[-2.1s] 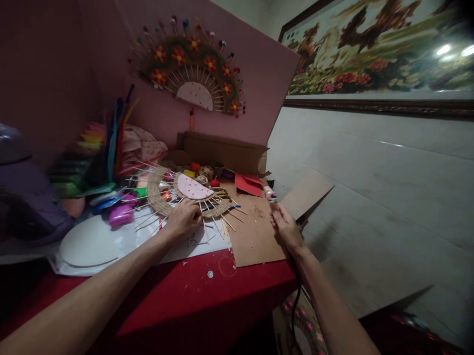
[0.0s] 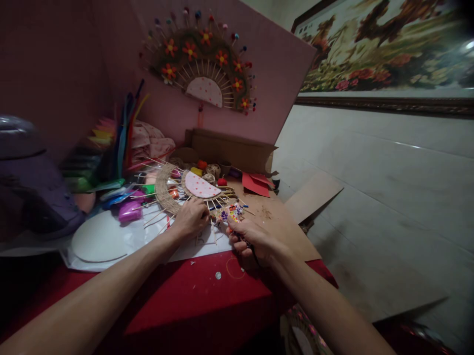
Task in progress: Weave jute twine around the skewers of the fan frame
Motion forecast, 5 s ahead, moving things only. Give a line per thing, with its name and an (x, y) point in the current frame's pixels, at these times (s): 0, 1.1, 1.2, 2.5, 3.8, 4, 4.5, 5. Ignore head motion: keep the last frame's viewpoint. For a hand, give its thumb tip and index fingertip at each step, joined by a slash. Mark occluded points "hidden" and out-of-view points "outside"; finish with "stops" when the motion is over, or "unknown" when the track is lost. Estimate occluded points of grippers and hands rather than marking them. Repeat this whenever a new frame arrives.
floral-patterned hot glue gun: (236, 216) (237, 218) (237, 218) (271, 209) (273, 218) stops
right hand: (225, 217)/(230, 232) (227, 222)/(232, 235) (227, 221)/(232, 235) (269, 212)/(271, 212) (213, 217)/(216, 218) (214, 219)/(215, 218) (215, 219)/(215, 219) (218, 222)/(215, 222)

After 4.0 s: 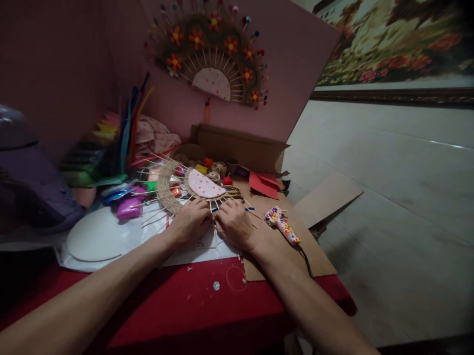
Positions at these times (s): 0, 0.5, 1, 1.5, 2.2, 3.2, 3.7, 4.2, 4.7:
left hand: (210, 219)/(209, 222) (208, 218)/(209, 223) (210, 220)/(209, 226) (210, 219)/(209, 223) (210, 219)/(211, 225) (205, 218)/(212, 221) (207, 216)/(212, 220) (210, 217)/(214, 221) (224, 238)/(216, 242)
right hand: (215, 220)/(218, 220) (217, 221)/(217, 221) (219, 224)/(217, 224) (219, 223)/(217, 224) (221, 225)/(213, 224) (221, 222)/(211, 222) (225, 221)/(214, 223) (243, 206)/(230, 203) (248, 205)/(236, 201)

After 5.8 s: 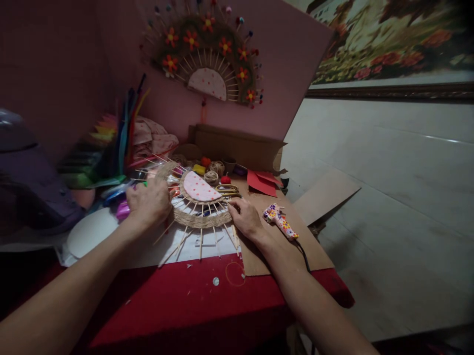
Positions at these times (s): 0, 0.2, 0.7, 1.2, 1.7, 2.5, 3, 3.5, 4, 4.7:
left hand: (172, 190)/(164, 185) (173, 188)/(165, 183) (182, 185)/(180, 180) (179, 188)/(177, 185) (197, 213)/(197, 216) (207, 221)/(206, 223) (209, 219)/(205, 222) (210, 219)/(205, 222) (209, 217)/(205, 220) (206, 217)/(203, 222)
right hand: (230, 206)/(226, 205) (231, 206)/(226, 205) (234, 205)/(230, 208) (233, 203)/(229, 205) (215, 222)/(213, 221) (211, 224)/(213, 223) (213, 224)/(213, 222) (212, 223)/(214, 222) (213, 222)/(214, 221) (271, 218)/(277, 213)

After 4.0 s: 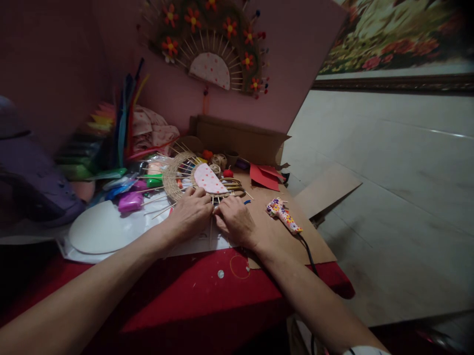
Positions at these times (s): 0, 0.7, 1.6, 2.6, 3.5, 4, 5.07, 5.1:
floral-patterned hot glue gun: (283, 214) (279, 210) (270, 205) (237, 216) (237, 218) (237, 217) (246, 213) (248, 211)
right hand: (216, 215)/(217, 214) (275, 212)/(280, 207) (264, 217)/(266, 221) (227, 225)/(234, 234) (227, 227)/(235, 238) (227, 226)/(234, 238) (237, 218)/(238, 231) (240, 217)/(240, 230)

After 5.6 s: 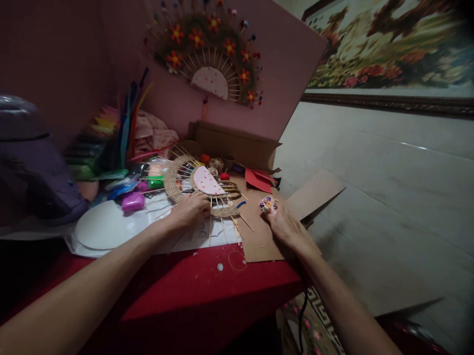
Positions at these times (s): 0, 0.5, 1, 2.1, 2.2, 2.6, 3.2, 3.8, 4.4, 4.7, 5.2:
left hand: (208, 211)/(207, 215) (208, 211)/(208, 214) (210, 212)/(209, 216) (209, 214)/(208, 218) (209, 215)/(209, 218) (206, 215)/(211, 219) (200, 217)/(209, 222) (199, 215)/(208, 222) stops
right hand: (270, 211)/(274, 207) (257, 213)/(260, 213) (218, 216)/(217, 214) (221, 221)/(216, 219) (222, 221)/(215, 219) (223, 221)/(215, 220) (221, 220)/(214, 221) (220, 220)/(213, 221) (220, 219)/(212, 219) (221, 219)/(211, 219) (219, 219)/(212, 223)

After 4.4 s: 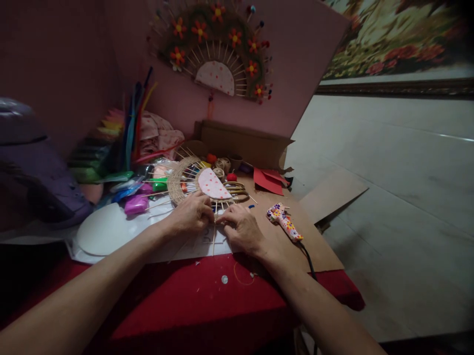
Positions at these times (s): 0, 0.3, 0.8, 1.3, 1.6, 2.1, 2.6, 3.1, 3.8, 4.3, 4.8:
left hand: (203, 217)/(214, 224) (205, 216)/(215, 222) (204, 217)/(216, 223) (204, 216)/(216, 223) (204, 216)/(217, 223) (203, 216)/(216, 224) (206, 215)/(216, 221) (227, 221)/(225, 223) stops
right hand: (225, 224)/(216, 224) (227, 224)/(216, 224) (224, 224)/(217, 228) (226, 222)/(217, 225) (226, 223)/(217, 226) (225, 222)/(217, 225) (229, 217)/(219, 218) (245, 198)/(246, 204) (240, 203)/(240, 208) (240, 205)/(239, 209) (246, 219)/(241, 220)

